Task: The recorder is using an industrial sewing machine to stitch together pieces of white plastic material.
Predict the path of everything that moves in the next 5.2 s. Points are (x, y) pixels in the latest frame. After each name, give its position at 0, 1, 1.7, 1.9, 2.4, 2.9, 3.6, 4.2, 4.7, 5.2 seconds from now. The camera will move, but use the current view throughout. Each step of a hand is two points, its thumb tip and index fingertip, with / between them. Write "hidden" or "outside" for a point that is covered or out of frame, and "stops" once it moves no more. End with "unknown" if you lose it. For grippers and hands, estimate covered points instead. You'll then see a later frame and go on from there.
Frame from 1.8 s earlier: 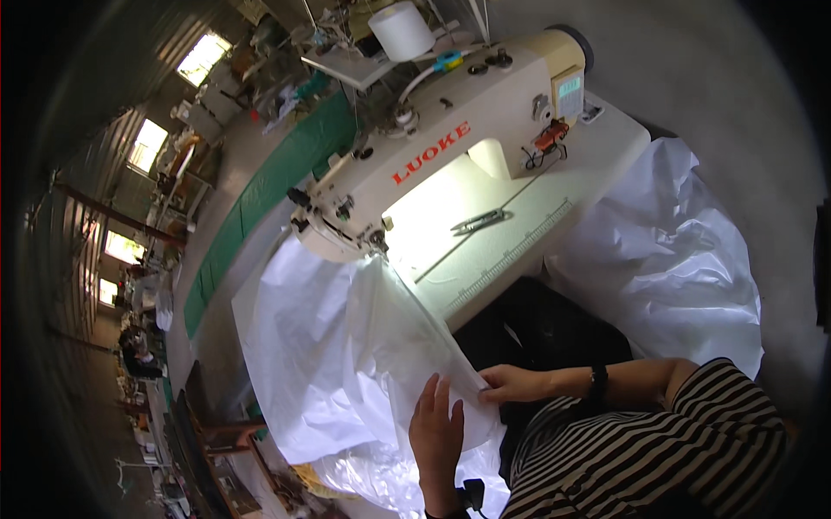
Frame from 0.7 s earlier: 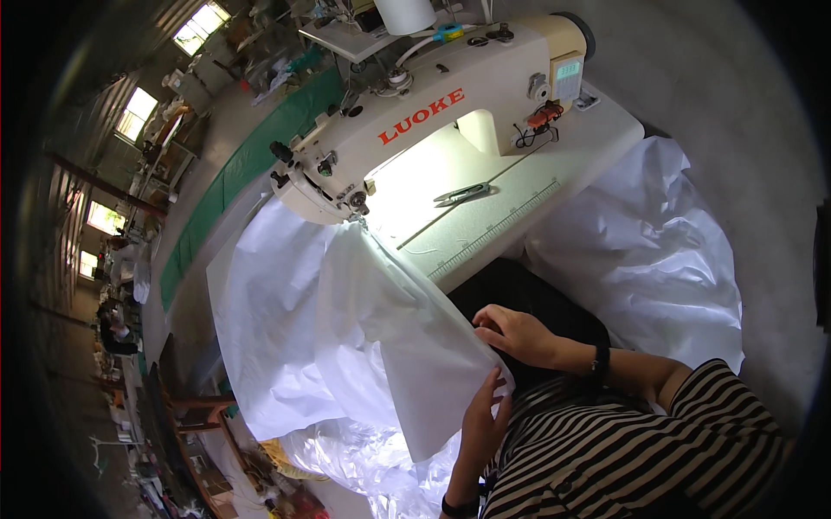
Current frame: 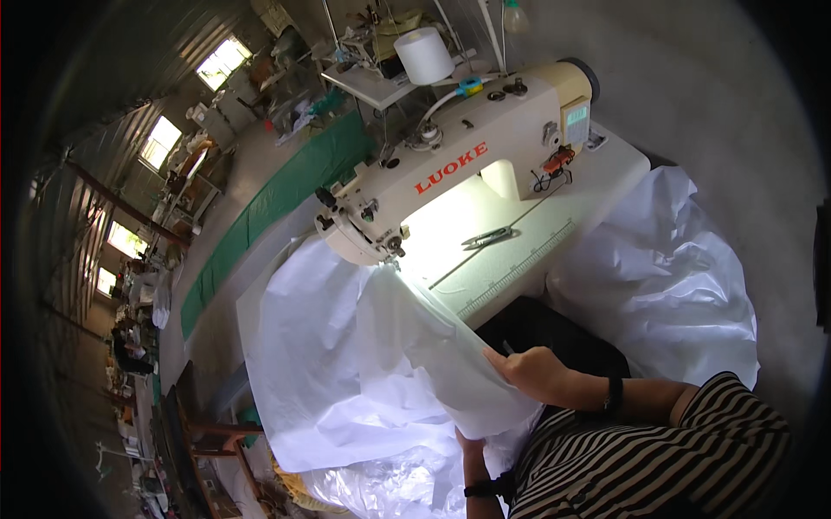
white plastic sheet: (364, 370) (347, 357) (334, 364) (349, 375) (356, 373) (354, 371) (342, 362) (332, 331) (329, 329) (326, 322)
left hand: (466, 416)/(466, 411) (309, 385)/(291, 387) (389, 344)/(375, 323) (394, 344)/(380, 325) (424, 336)/(423, 328) (446, 330)/(438, 328) (383, 357)/(366, 340) (403, 322)/(398, 302) (412, 308)/(404, 292) (407, 312)/(409, 298)
right hand: (509, 370)/(490, 345) (425, 311)/(417, 291) (445, 376)/(451, 354) (485, 387)/(470, 392) (473, 368)/(474, 355) (445, 314)/(453, 306) (429, 319)/(418, 299) (418, 313)/(412, 296) (412, 311)/(413, 302) (464, 205)/(456, 188)

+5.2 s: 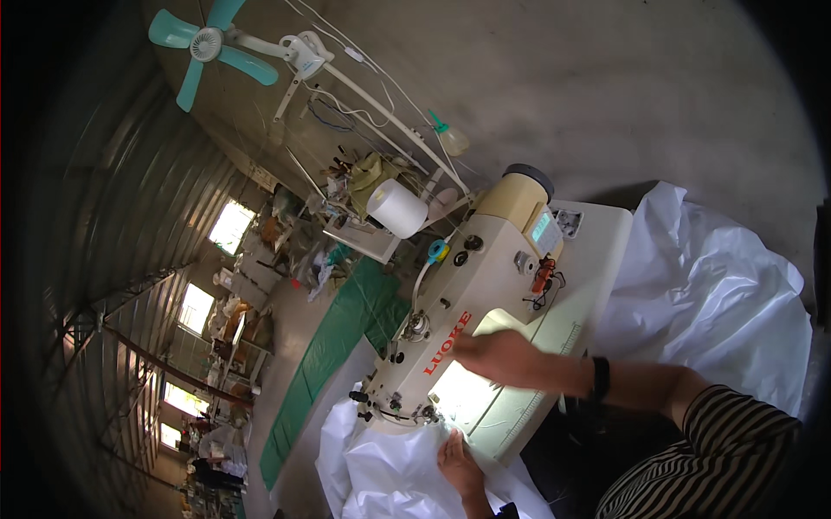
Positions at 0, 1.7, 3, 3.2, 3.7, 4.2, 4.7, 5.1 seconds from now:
white plastic sheet: (396, 474) (422, 501) (415, 499) (421, 498) (420, 505) (395, 489) (428, 491) (421, 500)
left hand: (464, 446)/(461, 435) outside/(500, 515) (512, 460)/(486, 448) (531, 497)/(508, 493) outside outside outside/(563, 518) outside
right hand: (470, 365)/(458, 355) (540, 489)/(541, 482) (444, 394)/(451, 388) (508, 440)/(514, 435) (522, 499)/(511, 498) (450, 471)/(451, 464) (555, 495)/(552, 473) (534, 485)/(535, 484)

